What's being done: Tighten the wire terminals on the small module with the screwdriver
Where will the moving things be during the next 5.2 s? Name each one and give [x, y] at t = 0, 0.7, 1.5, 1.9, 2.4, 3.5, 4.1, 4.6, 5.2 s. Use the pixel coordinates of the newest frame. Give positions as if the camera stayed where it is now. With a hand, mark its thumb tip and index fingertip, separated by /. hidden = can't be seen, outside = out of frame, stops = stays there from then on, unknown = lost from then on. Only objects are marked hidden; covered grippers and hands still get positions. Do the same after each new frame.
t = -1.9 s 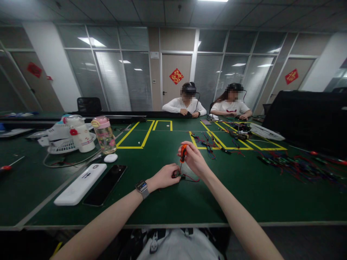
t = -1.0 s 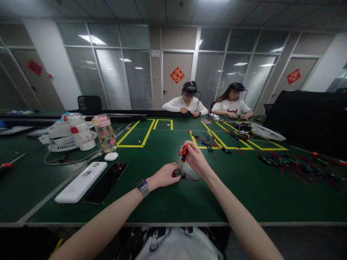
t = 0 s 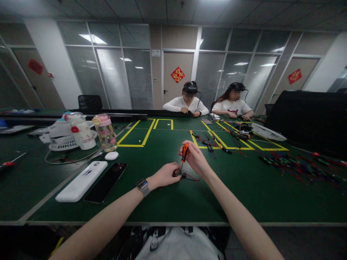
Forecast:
right hand: [188, 144]/[183, 144] [190, 143]/[183, 144] [194, 140]/[186, 150] [190, 143]/[186, 149] stops

